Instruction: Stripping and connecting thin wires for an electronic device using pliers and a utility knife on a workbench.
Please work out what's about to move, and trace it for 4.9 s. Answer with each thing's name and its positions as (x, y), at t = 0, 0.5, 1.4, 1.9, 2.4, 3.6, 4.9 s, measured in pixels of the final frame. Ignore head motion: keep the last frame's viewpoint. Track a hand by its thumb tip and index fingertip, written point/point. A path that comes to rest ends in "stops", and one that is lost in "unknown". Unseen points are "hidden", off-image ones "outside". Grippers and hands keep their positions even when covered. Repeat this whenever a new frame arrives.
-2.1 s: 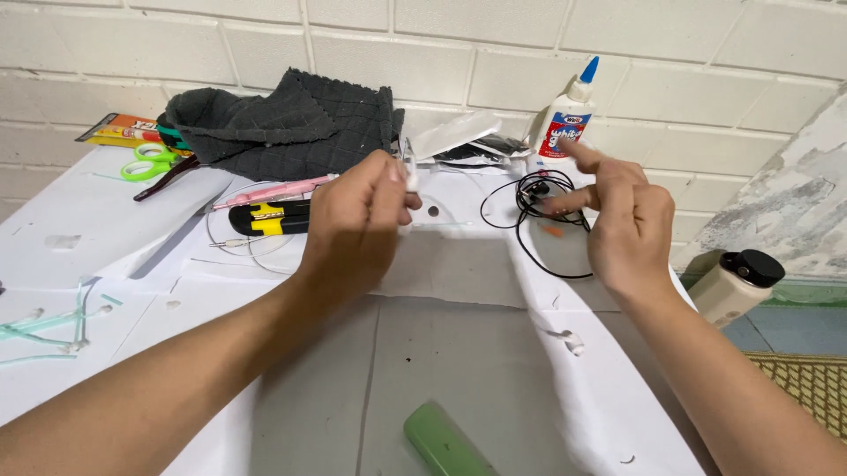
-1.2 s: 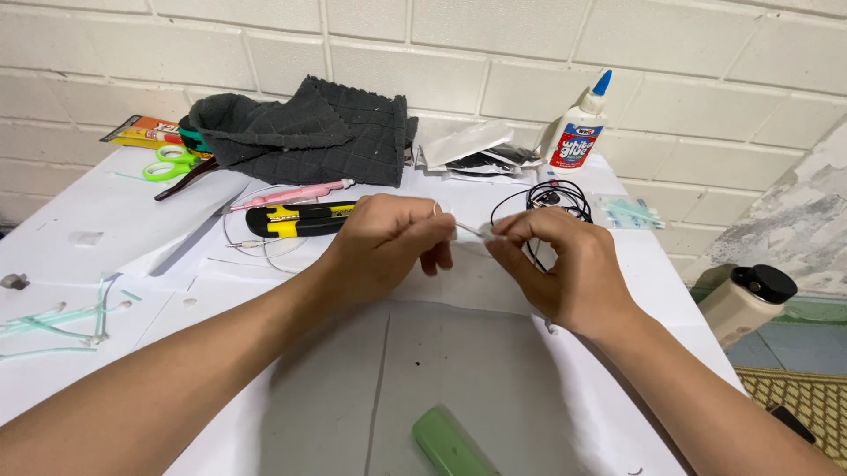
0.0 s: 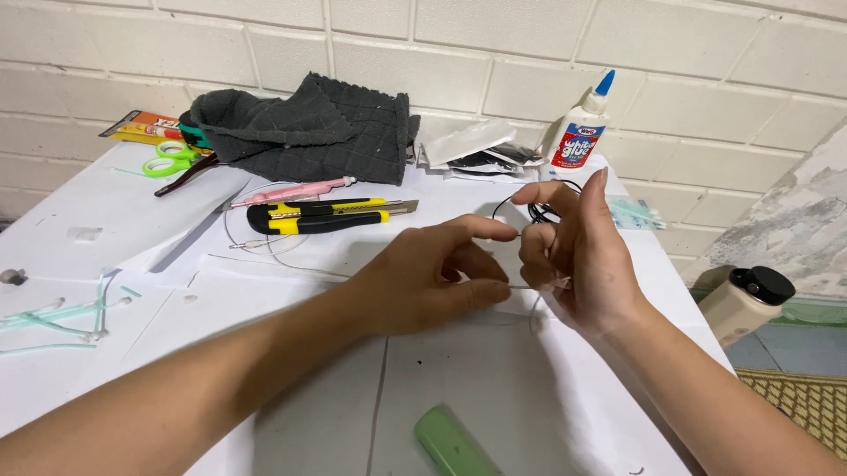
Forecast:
white wired earphones: (529, 288) (524, 281) (503, 261) (468, 267) (467, 272) (508, 244) (494, 245)
left hand: (499, 290)/(514, 235) (473, 301)/(492, 298) (486, 241)/(478, 290) (489, 225)/(489, 270) (492, 229)/(481, 262) (495, 269)/(507, 258) (477, 245)/(474, 238)
right hand: (610, 176)/(517, 195) (583, 181)/(525, 244) (543, 197)/(531, 241) (487, 261)/(496, 221) (471, 267)/(467, 252) (513, 237)/(506, 222) (489, 260)/(498, 227)

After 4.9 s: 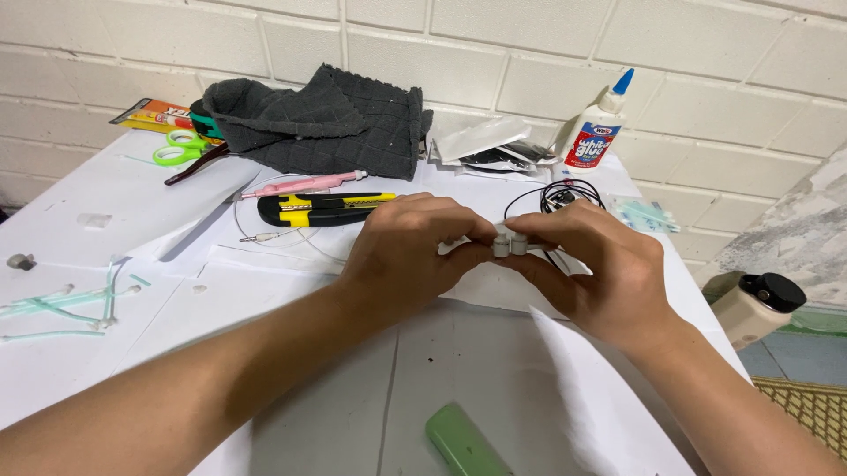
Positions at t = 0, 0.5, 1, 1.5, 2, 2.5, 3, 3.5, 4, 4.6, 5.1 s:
white wired earphones: (510, 243) (511, 248) (512, 250) (521, 242) (531, 222) (556, 193) (543, 200) (547, 220) (517, 253) stops
yellow and black utility knife: (331, 209) (331, 209) (331, 209) (331, 209) (338, 207) (337, 208) (399, 215) (437, 233) (463, 233) (447, 238) (450, 244)
left hand: (491, 243)/(489, 235) (494, 246)/(489, 239) (501, 248)/(506, 244) (420, 228)/(417, 201) (379, 208)/(395, 208) (379, 212)/(401, 199) (469, 193)/(474, 183) (497, 228)/(452, 233) (532, 270)/(469, 241) (526, 270)/(458, 239) (523, 268)/(479, 258)
right hand: (504, 259)/(515, 225) (504, 258)/(502, 233) (502, 255)/(522, 237) (509, 257)/(538, 232) (533, 243)/(535, 210) (565, 197)/(545, 178) (555, 207)/(533, 209) (561, 225)/(544, 250) (526, 260)/(519, 244) (532, 257)/(520, 255) (531, 253)/(522, 252)

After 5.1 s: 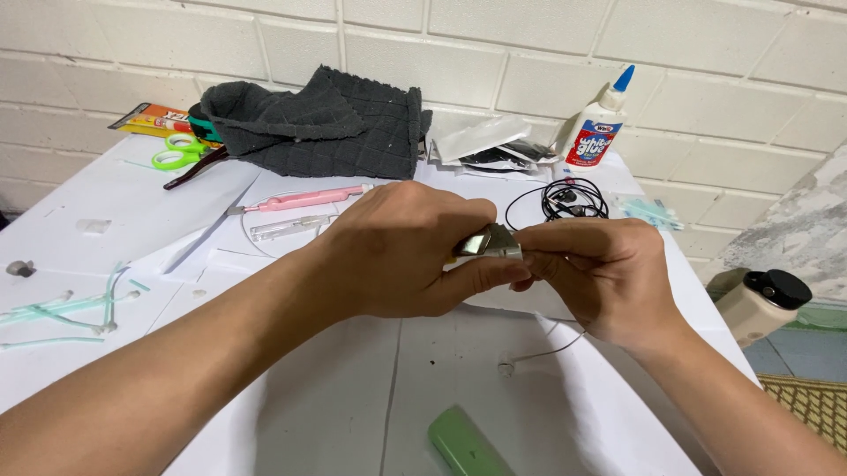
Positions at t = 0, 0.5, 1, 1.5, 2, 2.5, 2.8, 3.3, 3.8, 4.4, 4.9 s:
white wired earphones: (512, 254) (518, 245) (512, 251) (512, 251) (512, 251) (506, 267) (509, 269) (517, 253) (515, 274) (526, 273) (517, 280)
yellow and black utility knife: (437, 243) (438, 245) (435, 236) (436, 237) (436, 237) (433, 249) (430, 250) (435, 242) (434, 250) (426, 257) (427, 248)
left hand: (519, 267)/(475, 257) (519, 264)/(472, 256) (522, 262)/(499, 257) (516, 261)/(468, 245) (517, 261)/(458, 243) (507, 279)/(476, 264) (509, 279)/(473, 262) (522, 269)/(474, 254) (522, 299)/(471, 254) (526, 315)/(485, 269) (524, 310)/(466, 258)
right hand: (528, 252)/(519, 251) (531, 250)/(522, 245) (528, 254)/(521, 248) (528, 254)/(520, 246) (526, 253)/(517, 246) (519, 265)/(505, 271) (523, 265)/(507, 272) (526, 258)/(518, 247) (516, 275)/(516, 295) (519, 274)/(539, 299) (516, 278)/(503, 288)

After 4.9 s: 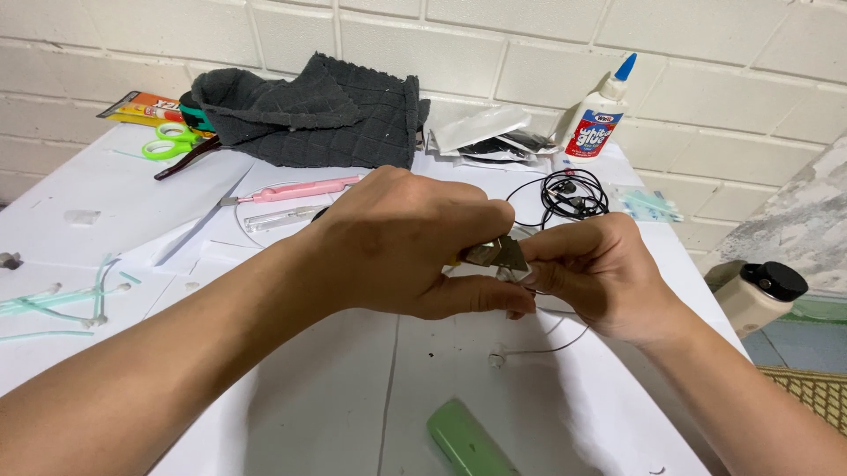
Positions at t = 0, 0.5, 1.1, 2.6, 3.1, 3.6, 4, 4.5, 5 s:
white wired earphones: (517, 274) (523, 265) (512, 280) (517, 268) (524, 265) (526, 287) (527, 290) (526, 288) (523, 283)
left hand: (526, 305)/(466, 251) (527, 298)/(470, 257) (523, 306)/(473, 258) (520, 278)/(473, 247) (523, 284)/(475, 230) (532, 312)/(494, 244) (539, 309)/(499, 243) (540, 301)/(501, 246) (536, 297)/(498, 237)
right hand: (517, 271)/(502, 281) (515, 264)/(515, 285) (515, 273)/(497, 276) (523, 278)/(514, 264) (518, 281)/(517, 283) (531, 288)/(528, 281) (530, 288)/(530, 284) (529, 279)/(525, 277) (526, 283)/(521, 274)

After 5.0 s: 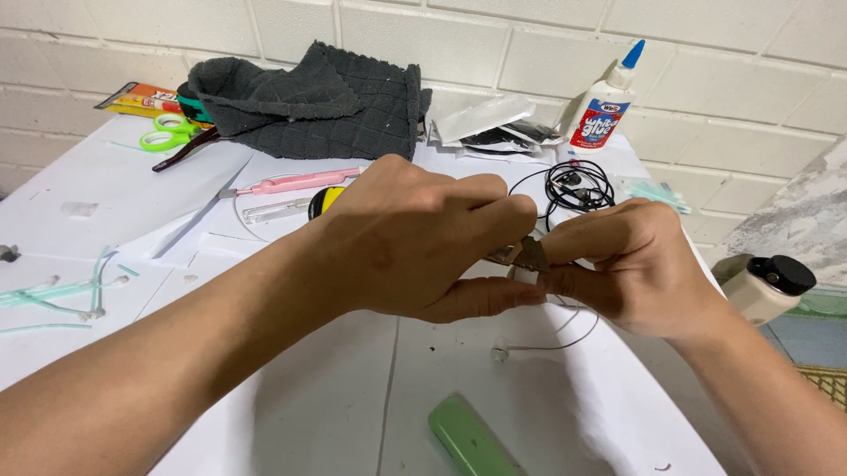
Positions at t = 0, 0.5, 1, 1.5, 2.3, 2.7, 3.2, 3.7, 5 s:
white wired earphones: (527, 276) (546, 259) (552, 264) (545, 283) (533, 263) (551, 273) (525, 263) (523, 276) (531, 259)
yellow and black utility knife: (429, 234) (448, 236) (462, 262) (438, 242) (423, 228) (424, 231) (424, 224) (427, 233) (448, 254)
left hand: (540, 291)/(501, 229) (537, 303)/(497, 231) (515, 254)/(552, 240) (562, 303)/(515, 239) (556, 271)/(505, 215) (547, 259)/(497, 222) (555, 280)/(482, 222) (540, 293)/(481, 236) (542, 268)/(513, 236)
right hand: (530, 277)/(525, 268) (546, 261)/(536, 258) (552, 251)/(548, 238) (551, 259)/(538, 285) (546, 230)/(514, 244) (547, 229)/(509, 245) (541, 242)/(528, 279) (536, 249)/(533, 277) (553, 226)/(533, 263)

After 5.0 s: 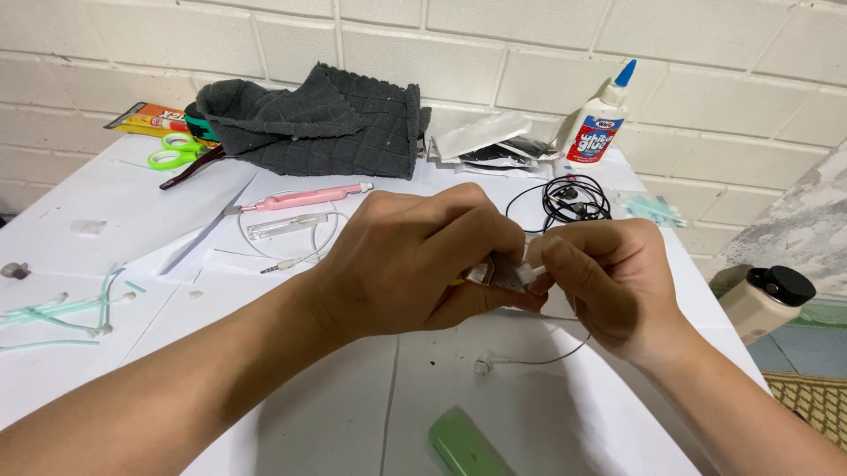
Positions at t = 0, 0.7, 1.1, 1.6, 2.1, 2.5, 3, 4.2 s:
white wired earphones: (528, 274) (532, 258) (528, 285) (538, 273) (521, 279) (523, 263) (516, 266) (527, 246)
yellow and black utility knife: (447, 271) (444, 258) (429, 256) (430, 260) (418, 253) (420, 255) (409, 243) (383, 242)
left hand: (537, 284)/(510, 253) (531, 288)/(479, 239) (542, 316)/(492, 249) (542, 312)/(507, 254) (534, 306)/(482, 248) (531, 292)/(478, 255) (528, 280)/(478, 237) (494, 265)/(443, 237)
right hand: (548, 243)/(530, 278) (531, 263)/(510, 250) (541, 282)/(543, 298) (538, 291)/(531, 303) (530, 283)/(532, 298) (527, 273)/(519, 291) (525, 259)/(522, 286) (528, 208)/(522, 263)

